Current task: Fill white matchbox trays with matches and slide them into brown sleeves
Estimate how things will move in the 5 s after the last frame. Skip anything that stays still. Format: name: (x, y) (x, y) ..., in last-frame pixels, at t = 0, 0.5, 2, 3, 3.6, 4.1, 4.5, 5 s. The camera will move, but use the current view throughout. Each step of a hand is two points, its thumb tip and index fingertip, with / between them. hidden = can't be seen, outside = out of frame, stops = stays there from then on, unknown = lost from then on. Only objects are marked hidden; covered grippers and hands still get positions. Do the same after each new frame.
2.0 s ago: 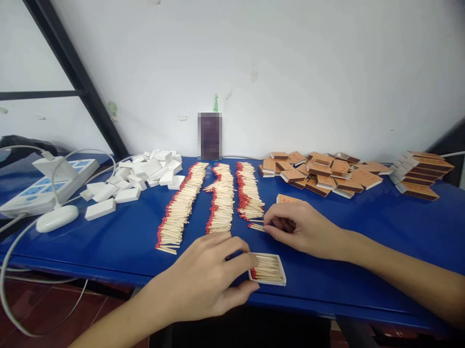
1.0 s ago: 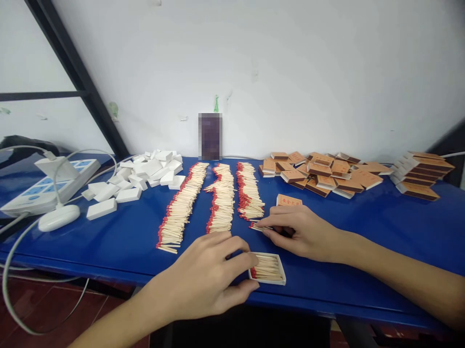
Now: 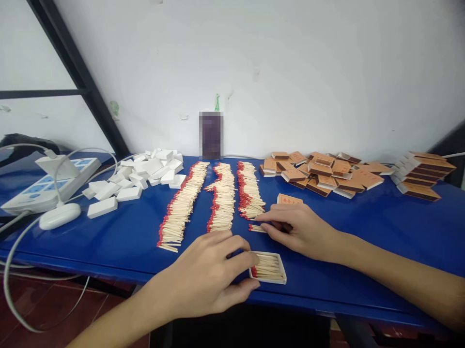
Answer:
right hand: (262, 225)/(257, 229) (263, 226)/(260, 232) (258, 211)/(256, 217) (267, 221)/(269, 229) (262, 219)/(260, 227) (263, 227)/(253, 232) (264, 222)/(252, 224) (260, 214)/(262, 218)

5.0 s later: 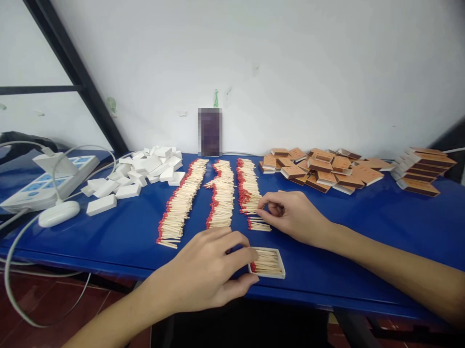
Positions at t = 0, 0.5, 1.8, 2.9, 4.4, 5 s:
right hand: (258, 210)/(260, 215) (260, 212)/(258, 216) (263, 214)/(255, 221) (263, 216)/(258, 223) (261, 230)/(255, 234) (261, 227)/(254, 232)

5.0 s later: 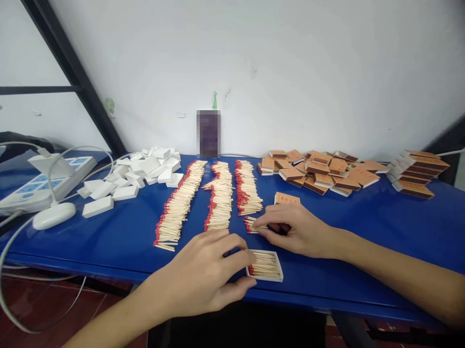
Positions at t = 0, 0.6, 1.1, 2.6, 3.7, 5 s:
white matchbox tray with matches: (264, 266) (264, 266) (265, 267) (263, 267) (256, 255) (257, 256)
small bunch of red-tipped matches: (255, 225) (255, 225) (256, 226) (258, 235) (258, 232) (258, 230)
left hand: (252, 278)/(254, 265) (252, 279)/(254, 264) (252, 279)/(253, 266) (252, 280)/(253, 264) (247, 266)/(252, 248) (244, 267)/(243, 256)

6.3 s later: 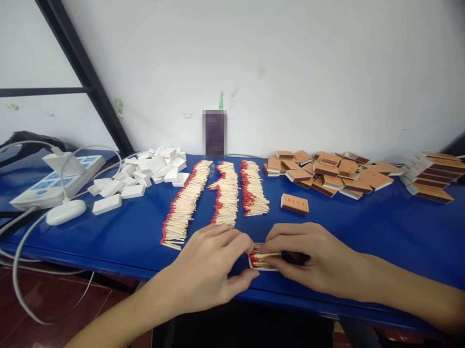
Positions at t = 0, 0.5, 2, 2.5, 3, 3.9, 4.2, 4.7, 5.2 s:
left hand: (253, 265)/(247, 260) (254, 268)/(254, 260) (256, 268)/(253, 259) (256, 270)/(253, 261) (257, 271)/(257, 263) (258, 270)/(257, 261) (258, 270)/(259, 262) (257, 272)/(263, 261) (257, 275)/(264, 264)
right hand: (268, 259)/(260, 264) (270, 258)/(264, 265) (272, 250)/(279, 259) (275, 255)/(282, 264) (271, 259)/(278, 267) (270, 255)/(276, 267) (268, 256)/(274, 267) (270, 229)/(265, 231) (268, 218)/(255, 215)

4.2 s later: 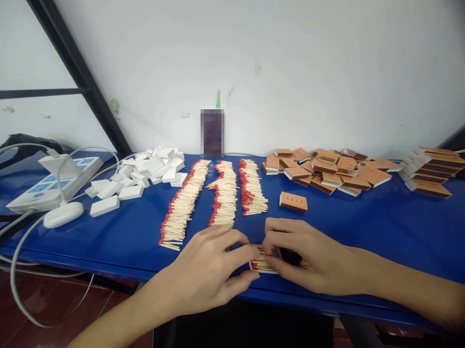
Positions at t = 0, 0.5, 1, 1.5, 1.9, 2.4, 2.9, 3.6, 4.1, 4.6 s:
white matchbox tray with matches: (265, 259) (266, 260) (267, 263) (270, 267) stops
left hand: (256, 270)/(258, 262) (256, 272)/(262, 261) (256, 275)/(263, 264) (257, 280)/(262, 265) stops
right hand: (267, 255)/(272, 267) (269, 228)/(263, 230) (267, 218)/(253, 215) (265, 219)/(253, 220) (267, 221)/(254, 224) (267, 223)/(267, 229) (267, 222)/(264, 228) (266, 224)/(253, 225) stops

